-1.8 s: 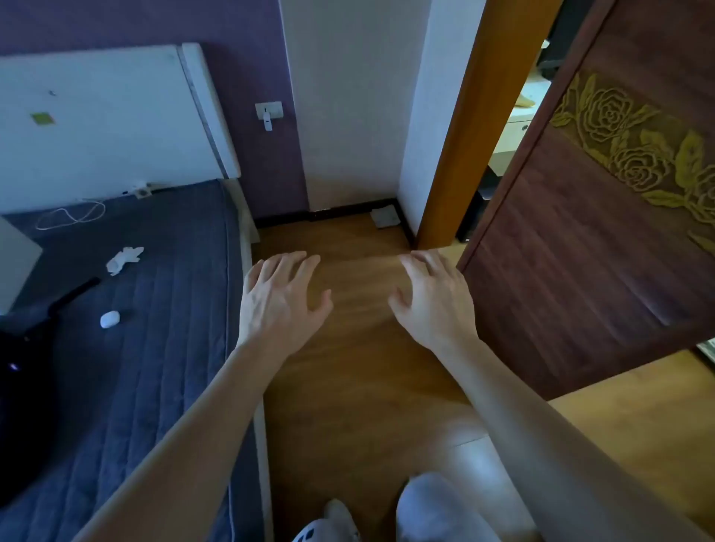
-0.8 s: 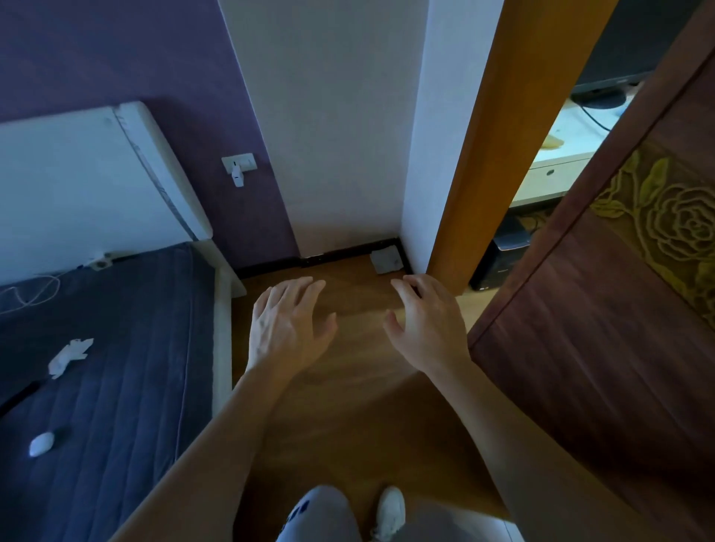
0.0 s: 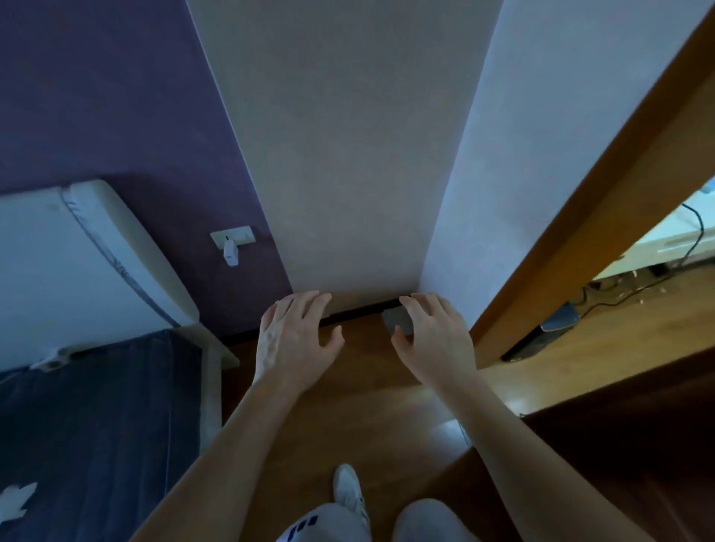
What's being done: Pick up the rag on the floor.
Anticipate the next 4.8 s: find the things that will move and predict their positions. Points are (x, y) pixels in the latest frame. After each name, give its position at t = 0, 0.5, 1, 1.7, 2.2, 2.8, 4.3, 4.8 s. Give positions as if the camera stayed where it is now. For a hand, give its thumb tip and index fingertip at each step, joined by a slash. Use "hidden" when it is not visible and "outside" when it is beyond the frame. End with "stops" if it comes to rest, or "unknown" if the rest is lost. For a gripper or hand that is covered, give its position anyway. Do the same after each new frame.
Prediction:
gray rag: (395, 320) (395, 320) (395, 320) (395, 320) (395, 320) (382, 354) (379, 363) (379, 362)
left hand: (336, 325)/(323, 294) (340, 267)/(330, 247) (362, 284)/(357, 273) (382, 344)/(385, 334) (379, 351)/(384, 337) (363, 367)/(368, 360) (368, 372)/(374, 363) (367, 380)/(376, 364)
right hand: (399, 328)/(406, 302) (400, 275)/(405, 256) (402, 291)/(406, 278) (397, 350)/(400, 340) (390, 352)/(393, 340) (376, 382)/(377, 364) (391, 358)/(391, 355) (376, 385)/(378, 368)

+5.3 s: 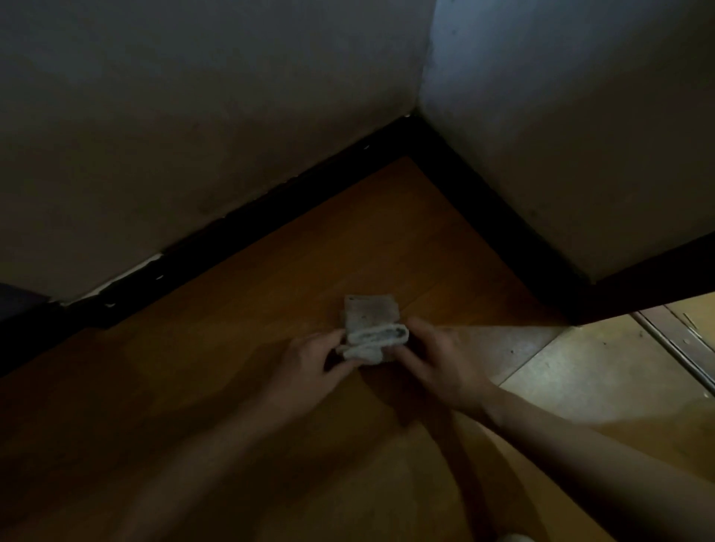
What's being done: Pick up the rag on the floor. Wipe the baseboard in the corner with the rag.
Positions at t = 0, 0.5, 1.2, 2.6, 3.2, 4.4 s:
gray rag: (372, 331) (375, 318) (363, 336) (117, 326) (132, 317) (207, 274)
left hand: (359, 359)/(363, 343) (364, 312)/(342, 299) (345, 322)/(339, 292) (177, 435)/(161, 379) (180, 430)/(164, 374) (192, 409)/(186, 352)
right hand: (389, 346)/(386, 340) (385, 305)/(389, 286) (354, 334)/(350, 326) (125, 330)/(123, 312) (125, 320)/(136, 305) (198, 278)/(214, 271)

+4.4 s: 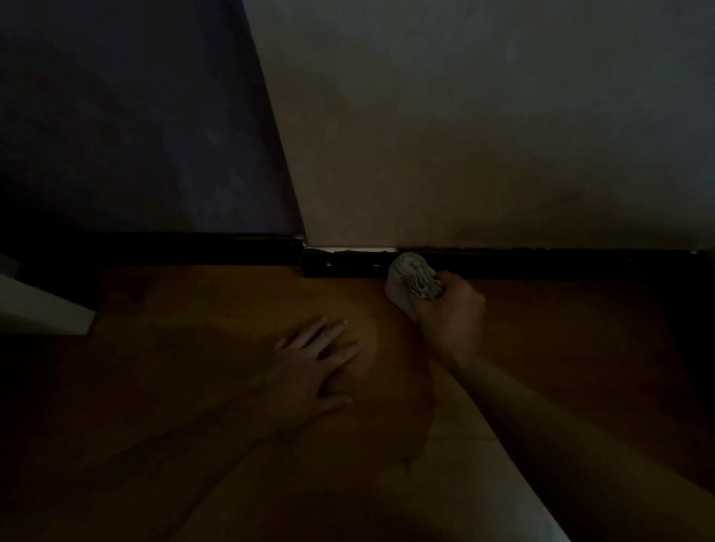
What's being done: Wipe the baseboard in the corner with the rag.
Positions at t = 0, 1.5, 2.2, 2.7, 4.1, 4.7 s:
gray rag: (411, 284) (453, 286) (443, 284) (450, 286) (470, 287) (484, 286)
left hand: (353, 399)/(361, 341) (379, 395)/(389, 341) (392, 395)/(393, 339) (386, 392)/(394, 340) (394, 385)/(403, 335) (409, 384)/(410, 336)
right hand: (414, 287)/(425, 287) (457, 281)/(464, 281) (453, 275)/(453, 274) (456, 276)/(465, 276) (479, 277)/(489, 280) (495, 277)/(503, 283)

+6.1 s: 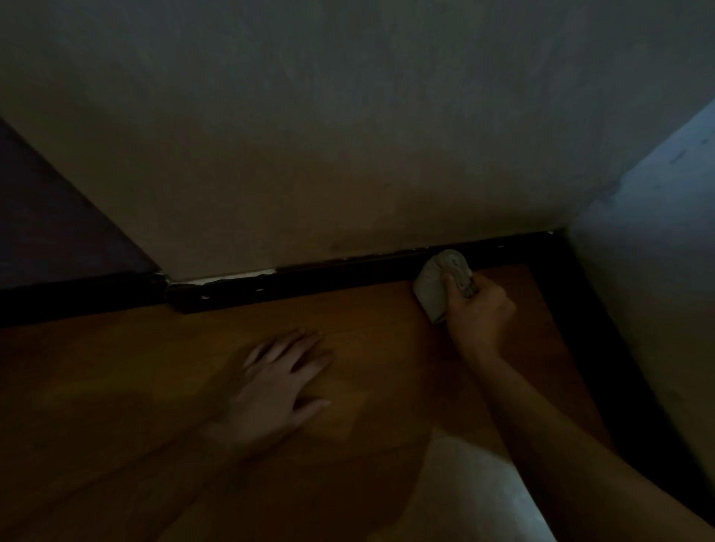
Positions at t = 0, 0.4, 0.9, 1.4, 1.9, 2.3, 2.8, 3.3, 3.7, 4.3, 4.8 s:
gray rag: (441, 284) (429, 285) (383, 292) (360, 295) (419, 287) (420, 283) (449, 281) (482, 276) (484, 276) (431, 285) (425, 285)
left hand: (329, 401)/(328, 360) (329, 395)/(328, 359) (313, 410)/(318, 366) (311, 414)/(312, 377) (336, 395)/(334, 357) (369, 392)/(356, 352) (383, 396)/(367, 342) (383, 397)/(366, 350) (380, 398)/(364, 351) (379, 398)/(367, 346) (384, 392)/(368, 352)
right hand: (449, 274)/(458, 285) (436, 275)/(444, 285) (389, 282)/(401, 289) (362, 286)/(376, 291) (428, 278)/(434, 289) (429, 278)/(436, 280) (460, 272)/(466, 276) (499, 270)/(500, 278) (500, 268)/(500, 279) (439, 276)/(444, 285) (438, 278)/(441, 284)

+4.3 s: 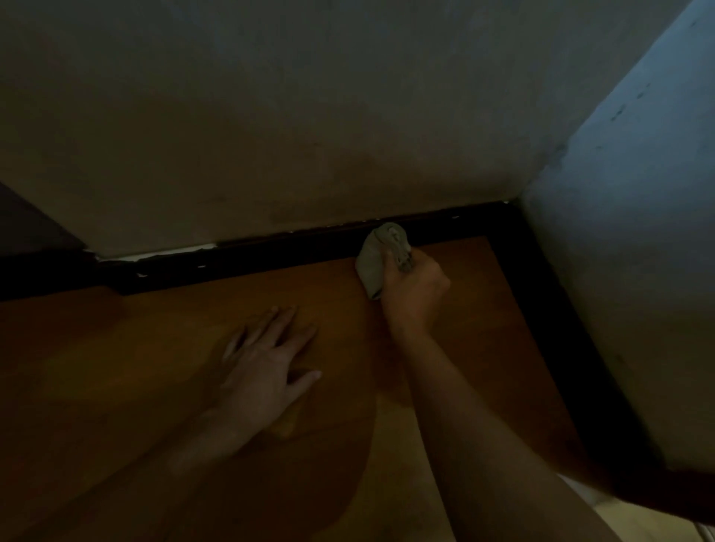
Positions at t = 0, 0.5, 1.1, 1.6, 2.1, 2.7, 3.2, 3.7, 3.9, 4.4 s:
gray rag: (381, 257) (376, 257) (449, 245) (467, 242) (436, 247) (368, 258) (418, 250) (485, 238) (464, 240) (480, 237)
left hand: (321, 371)/(317, 322) (329, 366)/(320, 328) (334, 360)/(325, 322) stops
right hand: (388, 248)/(395, 257) (387, 250)/(392, 256) (461, 236)/(467, 245) (481, 235)/(479, 246) (450, 243)/(451, 250) (377, 252)/(379, 255) (438, 242)/(433, 254) (502, 233)/(500, 238) (473, 233)/(474, 238) (496, 234)/(493, 240)

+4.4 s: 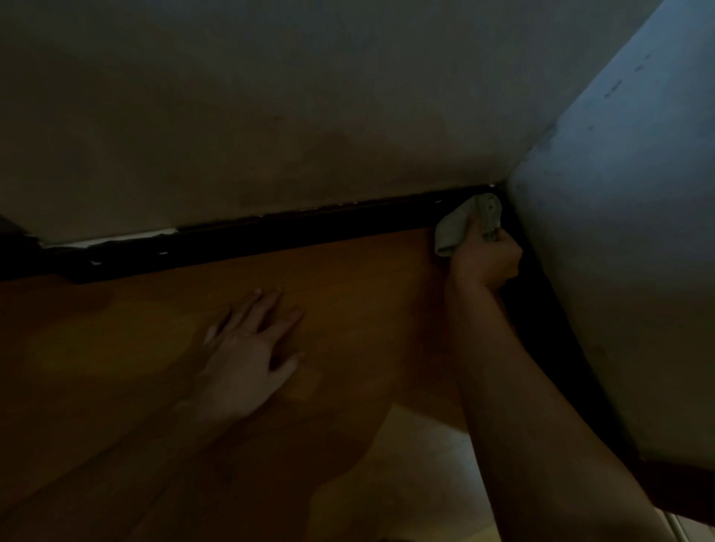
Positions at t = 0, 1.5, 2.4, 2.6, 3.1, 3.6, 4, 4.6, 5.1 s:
gray rag: (465, 222) (444, 242) (474, 257) (479, 233) (494, 269) (502, 284) (520, 327) (492, 261) (495, 267)
left hand: (304, 352)/(303, 304) (364, 322)/(391, 292) (359, 314)/(395, 299) stops
right hand: (481, 219)/(478, 226) (450, 238)/(458, 240) (484, 252)/(484, 261) (493, 231)/(486, 247) (512, 268)/(503, 288) (518, 281)/(506, 302) (544, 331)/(529, 349) (507, 259)/(495, 279) (512, 266)/(501, 285)

